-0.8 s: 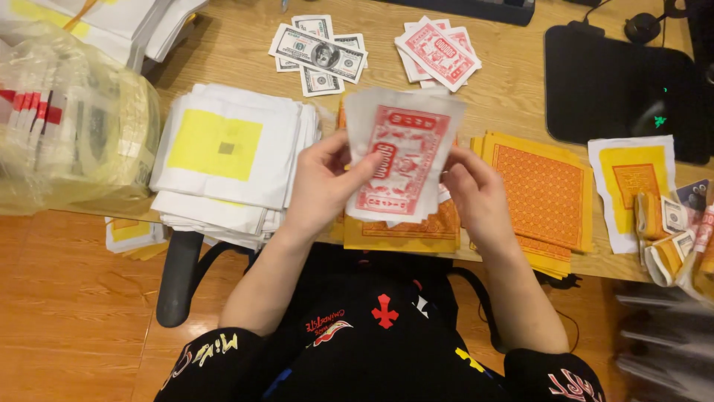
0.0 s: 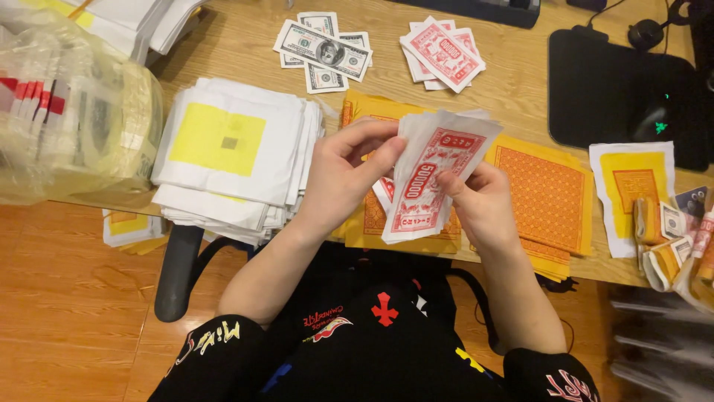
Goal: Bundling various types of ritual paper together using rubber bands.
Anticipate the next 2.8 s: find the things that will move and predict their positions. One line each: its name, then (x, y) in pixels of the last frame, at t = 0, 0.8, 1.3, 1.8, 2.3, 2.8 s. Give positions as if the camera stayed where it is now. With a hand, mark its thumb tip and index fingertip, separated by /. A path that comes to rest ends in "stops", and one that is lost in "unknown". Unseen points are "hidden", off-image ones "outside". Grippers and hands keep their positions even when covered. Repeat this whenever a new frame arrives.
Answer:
stack of red and white 500000 ritual banknotes: (433, 176) (426, 114) (407, 89) (483, 33) (453, 47) (440, 37)
left hand: (401, 143)/(405, 128) (392, 133)/(400, 100) (379, 112)/(374, 95) (348, 115)/(347, 99) (344, 117)/(348, 104) (402, 176)/(398, 173)
right hand: (436, 174)/(437, 167) (426, 130)/(436, 98) (442, 98)/(443, 85) (513, 23)/(522, 12) (473, 27)/(472, 22) (408, 172)/(423, 167)

